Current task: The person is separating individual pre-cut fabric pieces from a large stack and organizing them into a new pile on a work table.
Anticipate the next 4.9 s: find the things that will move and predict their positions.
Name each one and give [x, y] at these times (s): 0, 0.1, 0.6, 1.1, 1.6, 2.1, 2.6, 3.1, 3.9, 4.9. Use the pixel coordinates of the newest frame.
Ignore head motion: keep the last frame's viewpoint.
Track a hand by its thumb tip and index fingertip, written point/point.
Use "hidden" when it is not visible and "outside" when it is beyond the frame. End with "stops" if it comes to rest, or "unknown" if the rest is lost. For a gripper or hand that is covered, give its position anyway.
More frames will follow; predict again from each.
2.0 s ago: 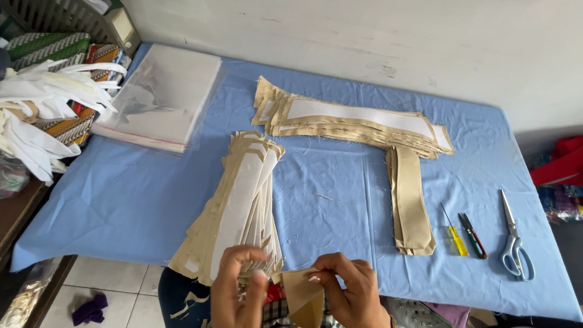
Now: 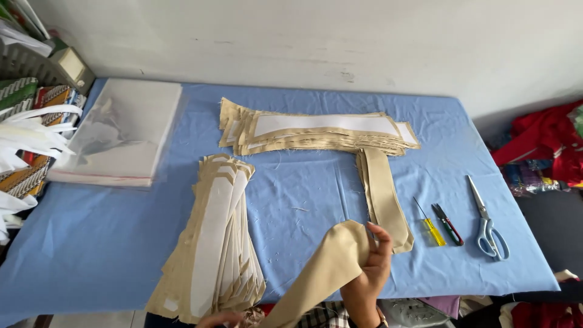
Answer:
beige fabric cuff piece: [319, 273] [310, 273] [306, 311] [292, 322] [291, 322] outside [302, 316] [290, 313] [302, 318] [302, 324]
right hand: [344, 248]/[368, 229] [344, 254]/[376, 239] [314, 292]/[311, 283] [297, 287]/[297, 281] [308, 285]/[292, 283] outside [299, 270]/[299, 289] [298, 279]/[294, 289] [296, 274]/[287, 280] [292, 278]/[291, 296]

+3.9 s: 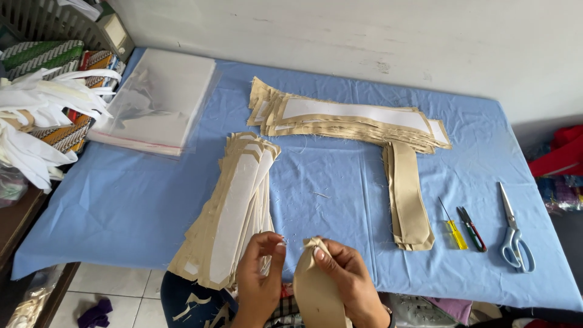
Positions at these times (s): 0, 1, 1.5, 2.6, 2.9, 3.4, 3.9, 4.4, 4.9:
beige fabric cuff piece: [317, 293] [317, 298] [312, 298] [314, 294] [309, 291] [286, 269] [296, 267] [304, 277] [308, 280]
yellow-handled screwdriver: [454, 229] [454, 229] [454, 229] [454, 229] [454, 229] [454, 229] [447, 226] [329, 272] hidden
left hand: [285, 246]/[287, 242] [295, 261]/[296, 268] [294, 268]/[297, 270] [300, 272]/[301, 270] [295, 271]/[303, 262] [266, 255]/[262, 248] [285, 249]/[287, 239] [292, 253]/[300, 248] [305, 263]/[307, 260]
right hand: [315, 251]/[305, 256] [311, 254]/[309, 271] [302, 273]/[305, 279] [310, 263]/[315, 270] [307, 262]/[322, 274] [431, 219]/[435, 217] [444, 229]/[446, 226] [333, 279]/[330, 271] [328, 281]/[325, 277]

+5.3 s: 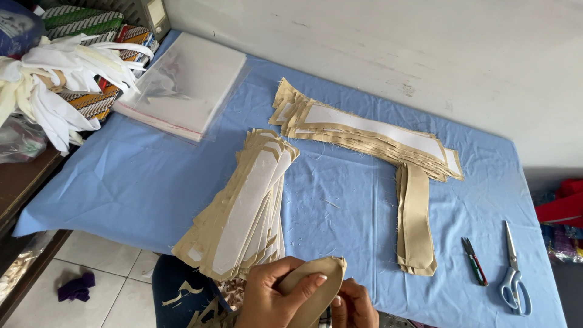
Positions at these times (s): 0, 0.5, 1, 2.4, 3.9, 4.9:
beige fabric cuff piece: [317, 292] [318, 294] [313, 297] [314, 312] [315, 307] [320, 302]
yellow-handled screwdriver: hidden hidden hidden [390, 313] [407, 301] [387, 306]
left hand: [323, 276]/[312, 287] [318, 274]/[321, 273] [318, 278]/[290, 301] [313, 290]/[320, 287] [307, 284]/[286, 311] [319, 288]/[318, 276]
right hand: [335, 295]/[331, 292] [333, 297]/[331, 297] [330, 299]/[328, 298] [336, 294]/[344, 296] [338, 290]/[352, 298] [333, 286]/[331, 281]

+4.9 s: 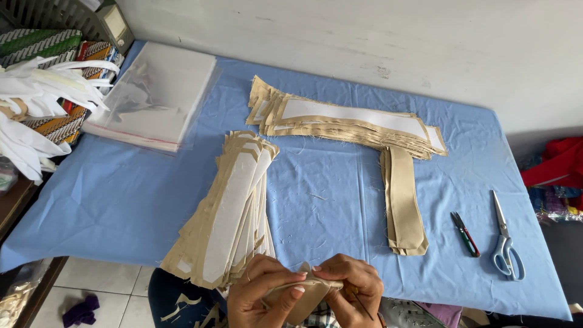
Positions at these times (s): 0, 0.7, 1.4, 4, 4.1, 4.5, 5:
beige fabric cuff piece: [306, 299] [300, 292] [296, 283] [311, 287] [306, 282] [336, 282] [364, 283]
yellow-handled screwdriver: [357, 299] [344, 273] hidden hidden hidden hidden hidden
left hand: [303, 285]/[302, 273] [286, 272]/[288, 280] [284, 267]/[290, 265] [310, 273]/[314, 266] [301, 272]/[307, 261] [345, 304]/[339, 287] [309, 296]/[287, 302]
right hand: [319, 280]/[316, 276] [321, 276]/[324, 267] [328, 301]/[334, 295] unknown

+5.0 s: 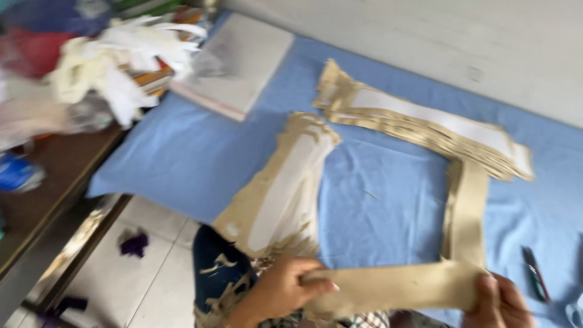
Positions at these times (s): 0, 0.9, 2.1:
beige fabric cuff piece: [396, 288] [356, 246] [375, 251]
yellow-handled screwdriver: hidden [471, 289] [497, 299]
left hand: [337, 287]/[314, 288] [286, 246]/[279, 224] [277, 226]/[281, 219]
right hand: [486, 277]/[479, 274] [439, 261]/[444, 252] [455, 266]/[459, 262]

